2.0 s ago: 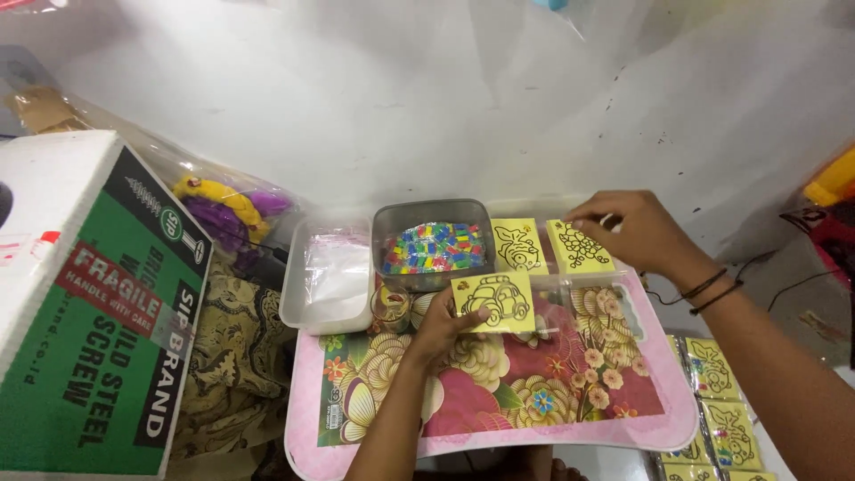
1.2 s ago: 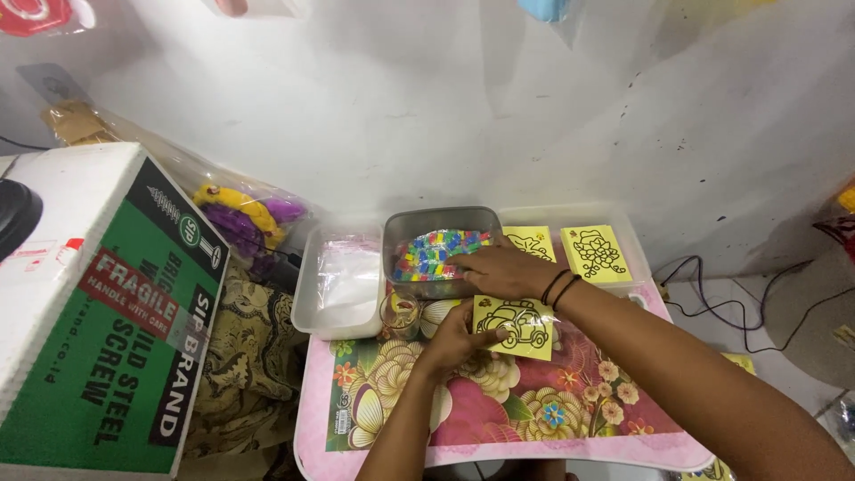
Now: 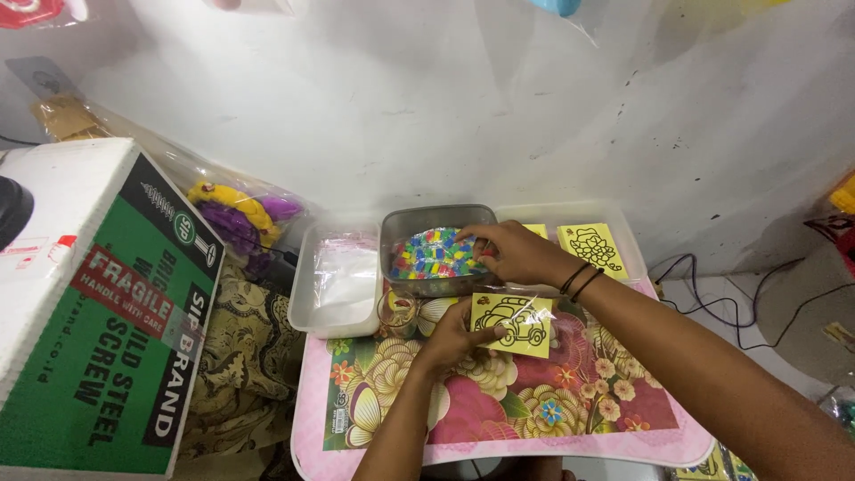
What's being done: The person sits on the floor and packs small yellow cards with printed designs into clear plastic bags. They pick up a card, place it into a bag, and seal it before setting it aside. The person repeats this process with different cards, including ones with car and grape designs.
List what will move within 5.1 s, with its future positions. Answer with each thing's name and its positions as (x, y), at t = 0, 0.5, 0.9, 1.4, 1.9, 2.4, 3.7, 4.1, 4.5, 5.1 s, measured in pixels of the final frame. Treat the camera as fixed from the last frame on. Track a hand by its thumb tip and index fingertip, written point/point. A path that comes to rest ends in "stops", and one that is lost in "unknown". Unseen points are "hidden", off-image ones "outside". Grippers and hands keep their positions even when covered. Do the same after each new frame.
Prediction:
yellow car card in clear plastic bag: (512, 325) (511, 327) (507, 324) (499, 309) (498, 308) (500, 310) (502, 309) (504, 310) (507, 318) (510, 319)
small packet of colorful pieces: (485, 250) (504, 245) (560, 264) hidden hidden hidden (563, 295) (533, 296) (518, 305) (512, 310)
left hand: (501, 340)/(500, 319) (499, 335)/(497, 314) (499, 335)/(493, 315) (495, 320)/(486, 305) (497, 317)/(486, 305) (497, 318)/(486, 306) (497, 317)/(486, 305) (500, 321)/(486, 308) (501, 328)/(494, 309) (501, 330)/(495, 313)
right hand: (486, 261)/(459, 238) (508, 267)/(486, 239) (576, 268)/(562, 257) (577, 331)/(577, 330) (571, 335)/(580, 338) (570, 333)/(579, 329) (578, 290)/(577, 281) (550, 300)/(565, 283) (539, 315)/(542, 294) (531, 315)/(539, 310)

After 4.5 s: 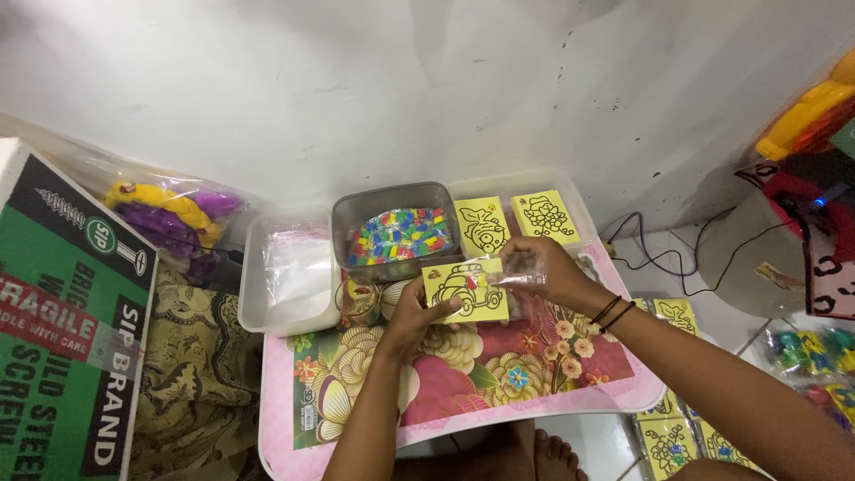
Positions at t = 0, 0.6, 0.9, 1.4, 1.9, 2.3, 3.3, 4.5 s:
yellow car card in clear plastic bag: (466, 291) (469, 293) (471, 297) (475, 299) (477, 300) (449, 265) (473, 282) (475, 283)
small packet of colorful pieces: (476, 278) (470, 283) (468, 287) (463, 289) (463, 286) (431, 258) (480, 288) (478, 291)
left hand: (460, 302)/(454, 284) (461, 304)/(455, 288) (465, 308)/(458, 290) (465, 310)/(462, 291) (455, 290)/(462, 290) (427, 268)/(440, 266) (462, 301)/(460, 273) (468, 313)/(470, 279)
right hand: (497, 285)/(498, 265) (489, 286)/(496, 280) (487, 292)/(495, 287) (484, 292)/(499, 288) (481, 283)/(495, 288) (509, 289)/(498, 283) (495, 289)/(489, 262) (488, 283)/(490, 263)

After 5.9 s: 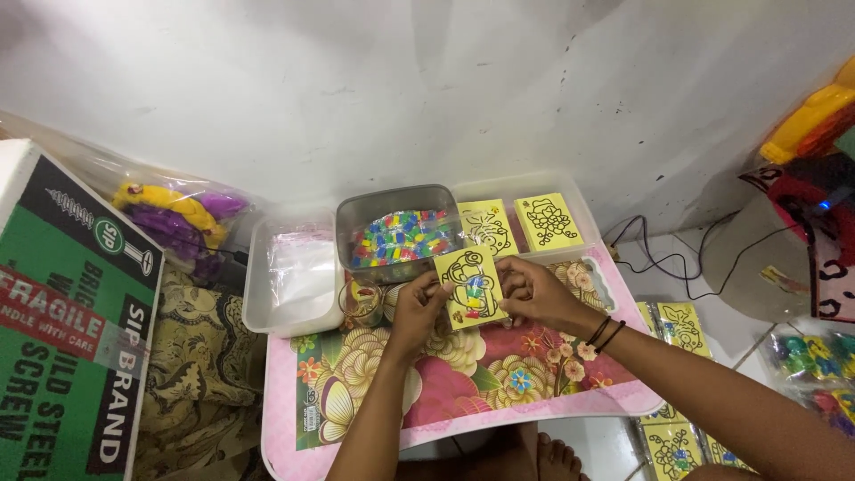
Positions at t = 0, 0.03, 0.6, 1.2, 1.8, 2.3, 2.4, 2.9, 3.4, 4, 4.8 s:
small packet of colorful pieces: (474, 295) (474, 295) (471, 297) (461, 293) (456, 289) (455, 291) (455, 291) (452, 291) (468, 302) (466, 312) (470, 312)
left hand: (450, 285)/(454, 274) (451, 285)/(455, 273) (455, 286)/(458, 275) (469, 307)/(449, 266) (471, 298)/(446, 264) (469, 298)/(447, 264) (469, 300)/(449, 265) (471, 299)/(449, 266) (464, 290)/(459, 273) (450, 280)/(456, 281) (439, 272)/(436, 264)
right hand: (503, 308)/(493, 272) (504, 308)/(492, 272) (504, 312)/(485, 270) (496, 317)/(482, 271) (491, 317)/(477, 269) (489, 316)/(474, 270) (487, 316)/(474, 270) (488, 317)/(473, 268) (496, 288)/(497, 251) (498, 293)/(504, 225) (499, 292)/(490, 250)

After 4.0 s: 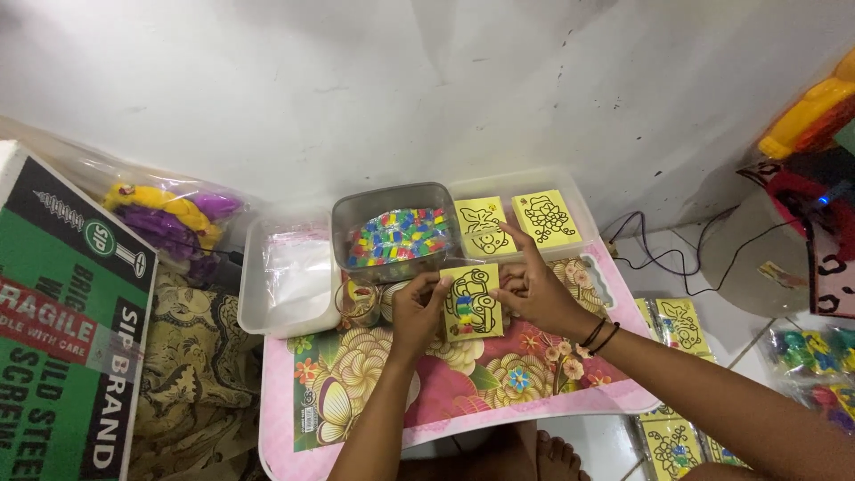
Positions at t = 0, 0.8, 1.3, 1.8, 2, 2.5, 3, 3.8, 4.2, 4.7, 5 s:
yellow car card in clear plastic bag: (472, 302) (474, 301) (478, 301) (471, 315) (477, 320) (473, 320) (503, 322) (749, 386) (776, 467) outside outside
small packet of colorful pieces: (464, 311) (468, 312) (470, 312) (462, 323) (468, 328) (462, 328) (496, 333) (732, 390) (760, 471) hidden hidden
left hand: (447, 279)/(453, 280) (436, 272)/(433, 263) (443, 276)/(444, 275) (441, 279)/(445, 280) (442, 283)/(450, 271) (442, 280)/(445, 265) (444, 290)/(452, 265) (433, 293)/(434, 286) (426, 284)/(426, 281) (414, 286)/(414, 283) (403, 283)/(402, 283)
right hand: (496, 293)/(502, 224) (498, 291)/(487, 249) (501, 291)/(496, 270) (502, 287)/(499, 289) (502, 288)/(501, 293) (499, 306)/(498, 295) (520, 300)/(524, 293) (758, 373)/(760, 362) (789, 459)/(799, 447) outside/(765, 473) outside/(737, 469)

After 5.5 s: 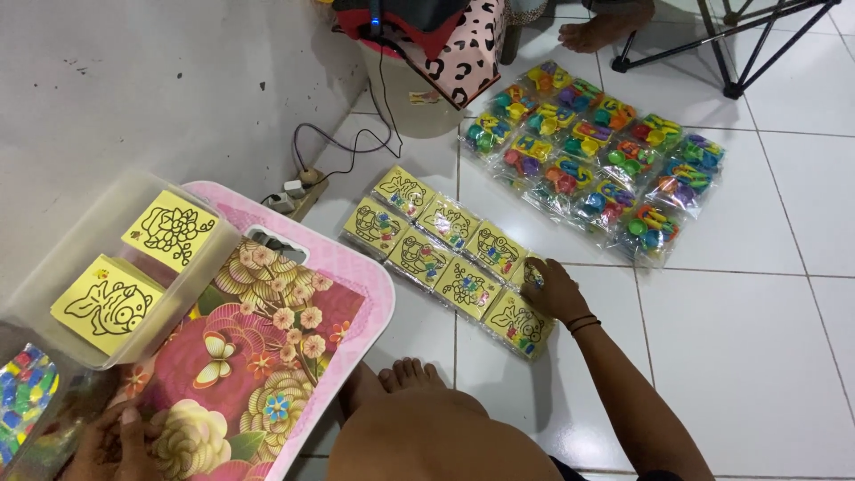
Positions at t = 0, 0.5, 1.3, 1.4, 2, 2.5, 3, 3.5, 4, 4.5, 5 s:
yellow car card in clear plastic bag: (533, 275) (536, 276) (550, 282) (550, 282) (550, 282) (550, 282) (550, 282) (550, 282) (550, 282) hidden hidden
left hand: (127, 416)/(132, 413) (128, 412)/(133, 411) (128, 417)/(128, 415) (126, 418)/(127, 417) (130, 415)/(129, 415) (128, 420)/(129, 414) (131, 422)/(138, 415) (122, 440)/(125, 433) (131, 455)/(140, 436) (155, 469)/(165, 456) (148, 477)/(159, 462)
right hand: (524, 289)/(530, 260) (527, 284)/(529, 260) (505, 343)/(502, 310) (506, 338)/(500, 310) (501, 347)/(501, 310) (507, 317)/(502, 280) (521, 308)/(520, 287) (512, 290)/(506, 274) (338, 276)/(312, 253) (302, 319)/(269, 277) (310, 316)/(272, 277)

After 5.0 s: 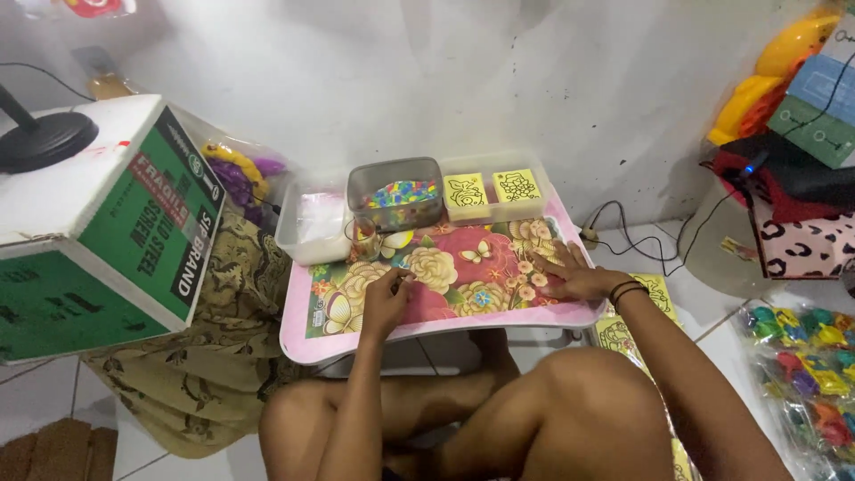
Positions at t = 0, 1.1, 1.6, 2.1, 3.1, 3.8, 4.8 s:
left hand: (407, 280)/(415, 280) (402, 273)/(409, 272) (400, 271)/(407, 270) (398, 266)/(407, 265) (408, 248)/(415, 242) (400, 247)/(407, 252) (401, 254)/(406, 262)
right hand: (539, 292)/(533, 255) (554, 268)/(538, 256) (560, 269)/(541, 257) (551, 275)/(537, 253) (438, 255)/(437, 232) (445, 252)/(439, 240) (456, 237)/(449, 238)

